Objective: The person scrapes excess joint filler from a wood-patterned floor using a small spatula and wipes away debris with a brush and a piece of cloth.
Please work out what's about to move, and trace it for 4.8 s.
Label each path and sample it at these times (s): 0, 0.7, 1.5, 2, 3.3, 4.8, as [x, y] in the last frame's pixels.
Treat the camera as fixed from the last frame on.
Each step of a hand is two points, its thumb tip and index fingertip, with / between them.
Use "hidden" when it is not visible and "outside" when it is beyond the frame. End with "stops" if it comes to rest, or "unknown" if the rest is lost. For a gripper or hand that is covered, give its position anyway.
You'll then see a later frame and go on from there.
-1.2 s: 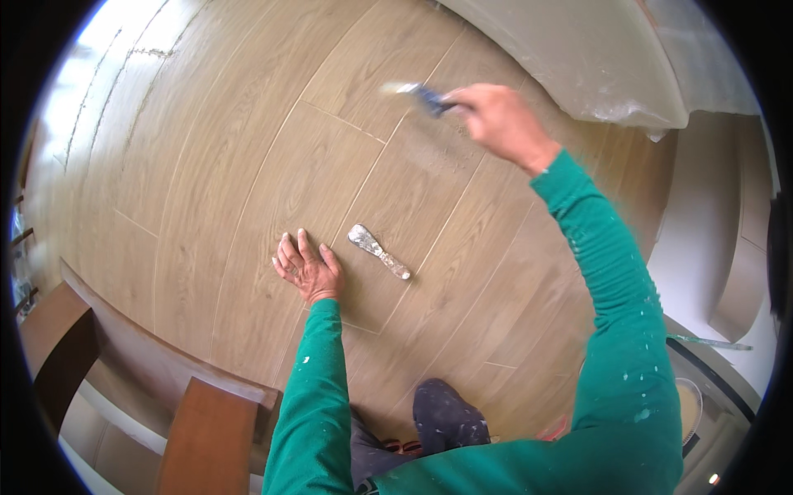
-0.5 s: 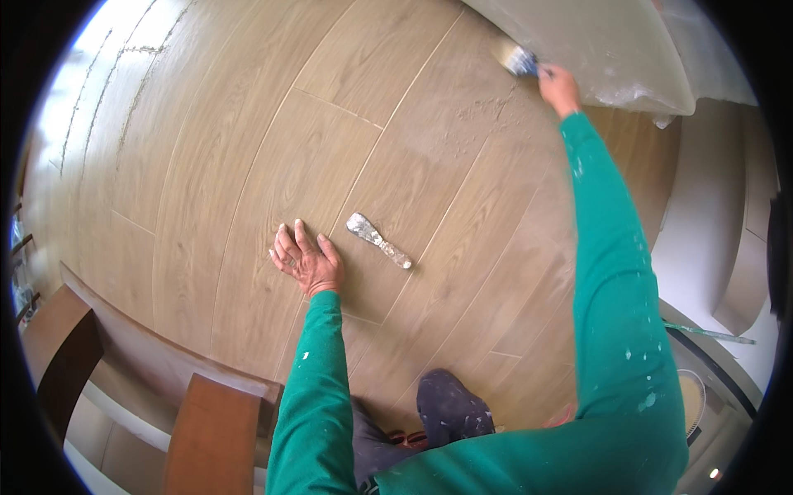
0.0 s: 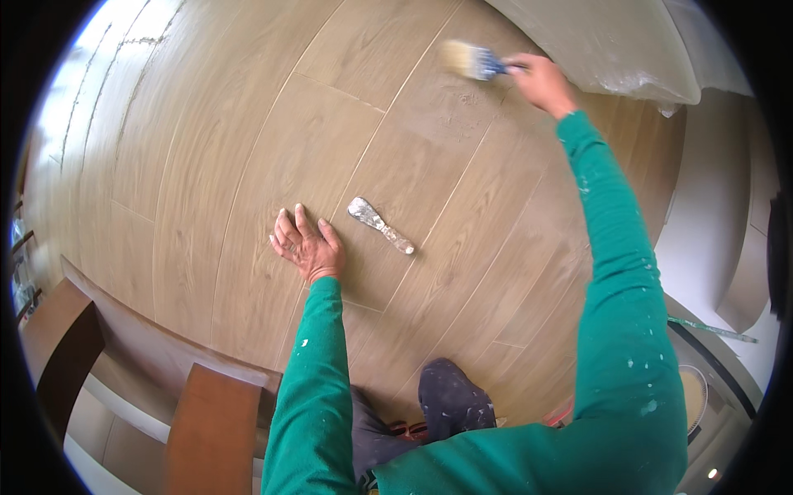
blue-handled paintbrush: [481, 63] [512, 93] [498, 155] [527, 168] [474, 80] [552, 119]
right hand: [506, 66]/[499, 61] [528, 111]/[523, 104] [528, 173]/[520, 166] [551, 190]/[545, 180] [523, 93]/[517, 89] [565, 136]/[563, 131]

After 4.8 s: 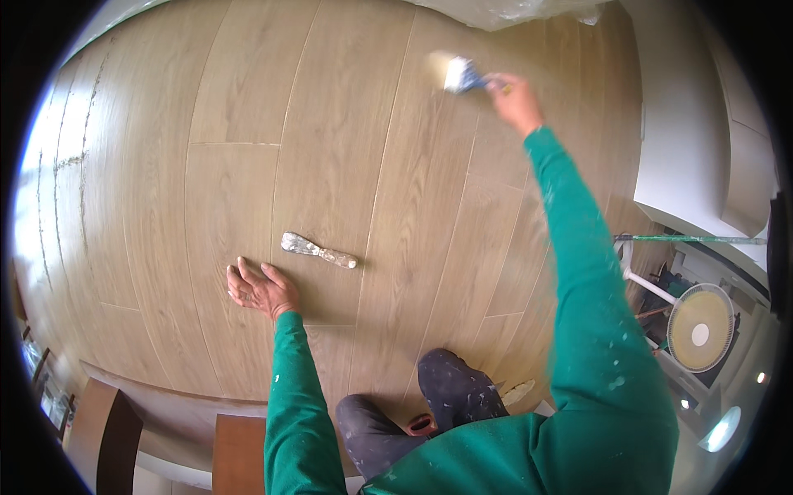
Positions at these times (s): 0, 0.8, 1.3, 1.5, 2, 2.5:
blue-handled paintbrush: [460, 75] [419, 192] [432, 236] [497, 161] [503, 187] [511, 202]
left hand: [261, 268]/[235, 262] [245, 270]/[219, 265] [241, 265]/[216, 262] [249, 258]/[224, 254] [256, 311]/[232, 301] [357, 428]/[333, 422]
right hand: [480, 87]/[477, 82] [466, 174]/[457, 164] [483, 226]/[475, 214] [514, 174]/[509, 164] [519, 197]/[513, 191] [528, 214]/[526, 207]

